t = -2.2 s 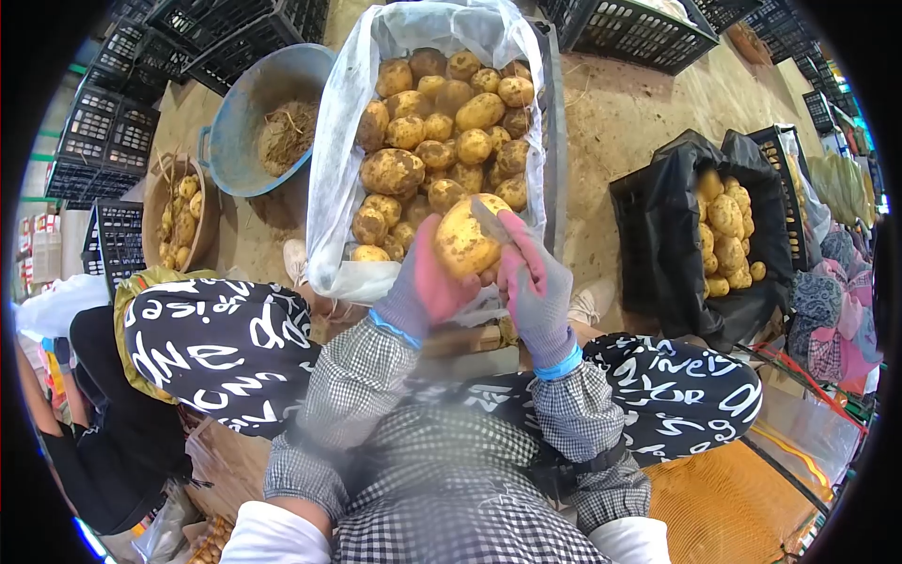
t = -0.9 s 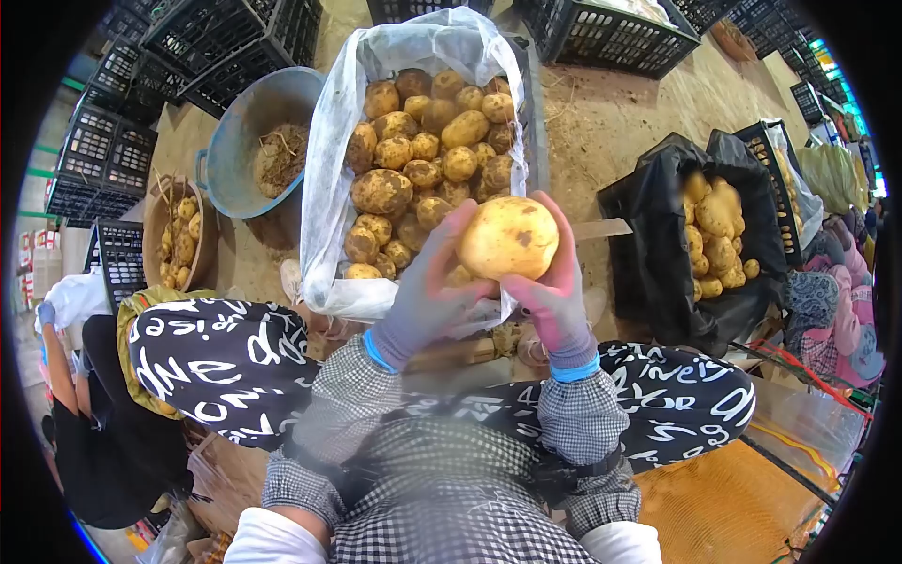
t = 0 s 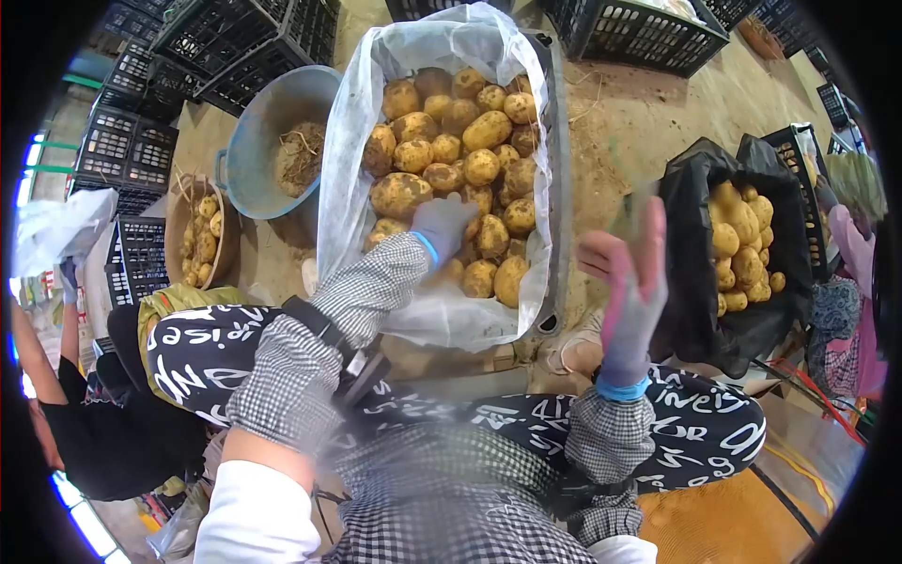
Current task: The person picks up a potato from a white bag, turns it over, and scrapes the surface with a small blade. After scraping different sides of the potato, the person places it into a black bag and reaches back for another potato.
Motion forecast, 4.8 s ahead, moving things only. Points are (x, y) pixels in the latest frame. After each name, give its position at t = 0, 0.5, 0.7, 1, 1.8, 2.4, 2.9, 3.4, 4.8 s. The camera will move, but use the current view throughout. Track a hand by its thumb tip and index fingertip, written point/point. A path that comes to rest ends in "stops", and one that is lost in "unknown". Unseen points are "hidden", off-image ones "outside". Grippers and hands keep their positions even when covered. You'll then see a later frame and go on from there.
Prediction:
small blade with green string: (641, 204) hidden hidden hidden hidden hidden hidden (484, 243) (503, 239)
dirt-patched yellow potato: (477, 246) (498, 259) (488, 266) (482, 261) (488, 264) (483, 257) (491, 260) (467, 256) (469, 276)
left hand: (458, 243)/(470, 208) (468, 230)/(486, 232) (454, 226)/(480, 227) (485, 259)/(472, 229) (465, 259)/(472, 234) (487, 293)/(470, 217) (486, 298)/(480, 238) (488, 292)/(460, 212) (468, 266)/(460, 235)
right hand: (618, 249)/(630, 205) (497, 281)/(498, 241) (500, 286)/(493, 248) (508, 271)/(483, 254) (472, 278)/(507, 232) (516, 250)/(497, 235) (533, 248)/(480, 249) (507, 276)/(509, 233) (449, 310)/(480, 246)

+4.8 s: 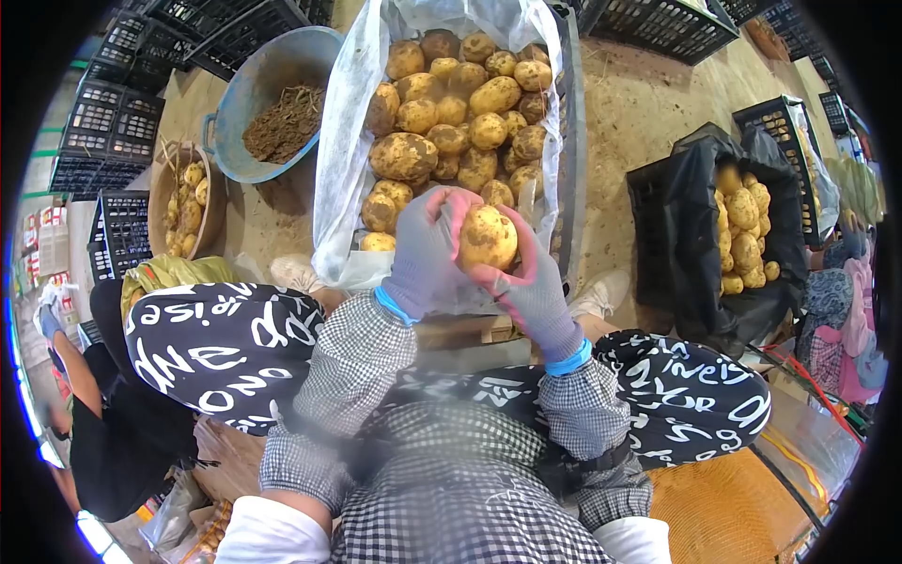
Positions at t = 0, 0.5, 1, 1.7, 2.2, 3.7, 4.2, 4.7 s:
small blade with green string: (526, 200) (521, 195) (531, 193) (496, 211) hidden hidden hidden hidden
dirt-patched yellow potato: (486, 238) (490, 239) (478, 223) (474, 222) (472, 227) (516, 227) (703, 200) hidden
round speckled potato: (488, 131) (488, 131) (488, 131) (488, 131) (488, 131) (488, 131) (488, 131) (522, 149)
left hand: (492, 226)/(478, 195) (488, 230)/(477, 198) (449, 198)/(473, 192) (451, 194)/(473, 190) (435, 184)/(461, 197) (520, 261)/(505, 182) (482, 148)/(468, 130) (526, 164)/(516, 124)
right hand: (470, 273)/(498, 207) (482, 276)/(493, 205) (537, 234)/(541, 185) (509, 240)/(508, 198) (485, 262)/(481, 215) (561, 229)/(537, 179) (724, 233)/(696, 193) (578, 205)/(587, 174)

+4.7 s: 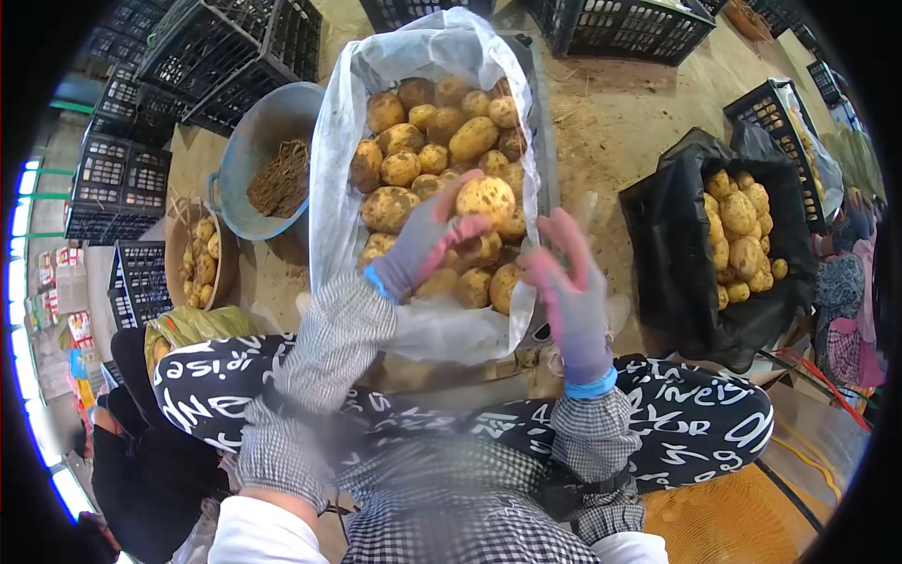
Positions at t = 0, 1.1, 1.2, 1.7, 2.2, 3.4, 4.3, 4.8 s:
small blade with green string: hidden hidden hidden hidden hidden (669, 209) (535, 226) hidden
round speckled potato: (485, 202) (480, 283) (479, 280) (515, 270) (626, 236) hidden hidden hidden
oblong yellow potato: (474, 138) (474, 138) (474, 138) (474, 138) (474, 138) hidden (482, 264) (491, 265)
left hand: (487, 218)/(480, 176) (458, 282)/(471, 235) (482, 284)/(478, 234) (475, 236)/(490, 227) (624, 239)/(620, 184) (488, 158)/(475, 127) (456, 290)/(443, 222) (475, 261)/(475, 230)
right hand: (538, 254)/(551, 217) (489, 315)/(500, 241) (491, 314)/(498, 242) (493, 295)/(523, 234) (592, 252)/(659, 214) (656, 246)/(654, 218) (480, 315)/(515, 240) (514, 277)/(519, 242)

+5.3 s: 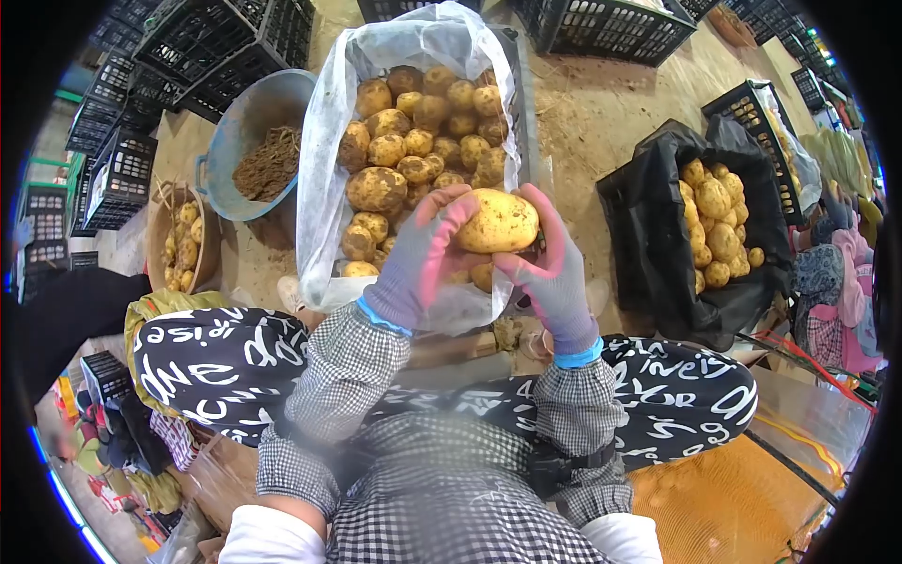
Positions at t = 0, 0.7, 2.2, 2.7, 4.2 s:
small blade with green string: hidden hidden (479, 193) (511, 196) hidden
oblong yellow potato: (493, 221) (501, 239) (711, 197) stops
round mud-stained potato: (451, 183) (451, 183) (449, 244) (443, 242) (467, 248)
left hand: (469, 196)/(471, 195) (488, 255)/(489, 225) (463, 271)/(449, 203) (452, 269)/(431, 205) (436, 249)/(438, 197)
right hand: (497, 257)/(525, 192) (532, 226)/(532, 210) (452, 287)/(480, 209) (506, 251)/(518, 210) (479, 254)/(482, 218)

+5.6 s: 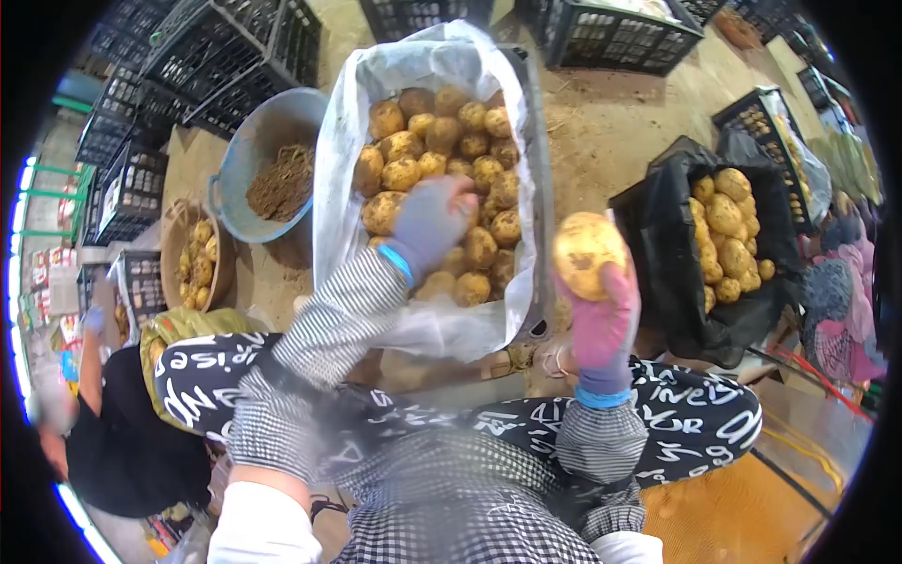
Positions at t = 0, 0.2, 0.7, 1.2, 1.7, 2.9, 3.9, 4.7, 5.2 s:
small blade with green string: (612, 223) (831, 336) (736, 309) (603, 279) (486, 258) (504, 241) (481, 246) hidden hidden
round mud-stained potato: (589, 255) (769, 363) hidden hidden hidden hidden hidden hidden hidden
brown-spotted yellow potato: hidden hidden hidden (490, 300) (478, 308) (484, 295) (477, 291) (470, 296) (466, 286)
left hand: (475, 201)/(466, 184) (432, 175)/(428, 144) (426, 190)/(410, 150) (485, 346)/(489, 264) (455, 283)/(466, 271) (472, 304)/(481, 261) (484, 322)/(465, 252) (442, 282)/(464, 261) (447, 287)/(459, 251)
right hand: (611, 266)/(605, 225) (762, 395)/(812, 343) unknown

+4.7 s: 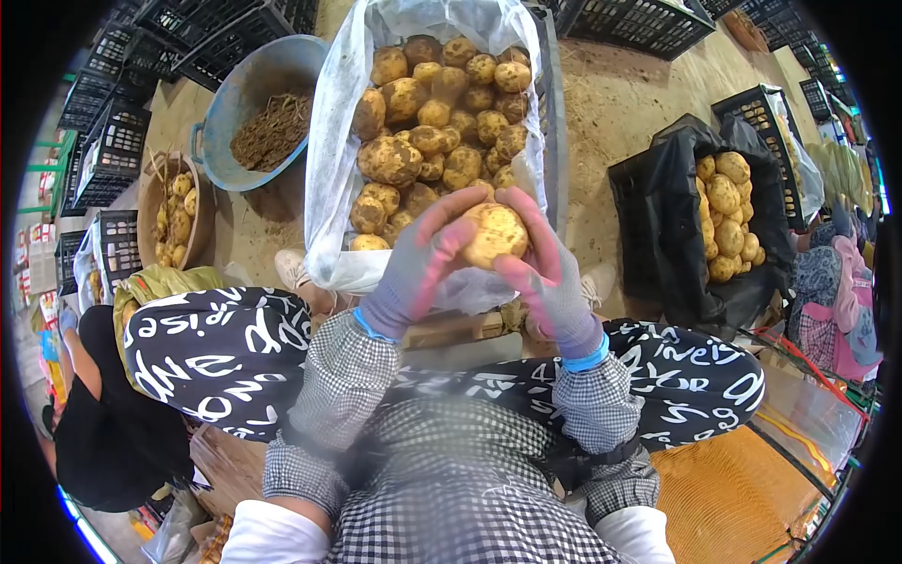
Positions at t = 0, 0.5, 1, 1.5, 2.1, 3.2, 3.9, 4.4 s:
small blade with green string: hidden hidden (505, 237) (553, 184) hidden hidden (521, 184) (495, 189)
brown-spotted yellow potato: (492, 235) (487, 225) (460, 208) (467, 214) (516, 240) hidden hidden hidden
small yellow potato: hidden hidden hidden hidden hidden (501, 147) (502, 236) (493, 233)
left hand: (464, 216)/(482, 200) (473, 221)/(479, 188) (442, 202)/(465, 184) (475, 231)/(463, 180) (485, 239)/(494, 205) (500, 139)/(505, 134) (493, 249)/(485, 204) (498, 267)/(484, 205)
right hand: (510, 254)/(509, 196) (534, 229)/(528, 195) (545, 254)/(518, 273) (547, 229)/(532, 209) (503, 275)/(530, 197) (566, 216)/(583, 182) (496, 240)/(501, 205) (516, 215)/(508, 203)

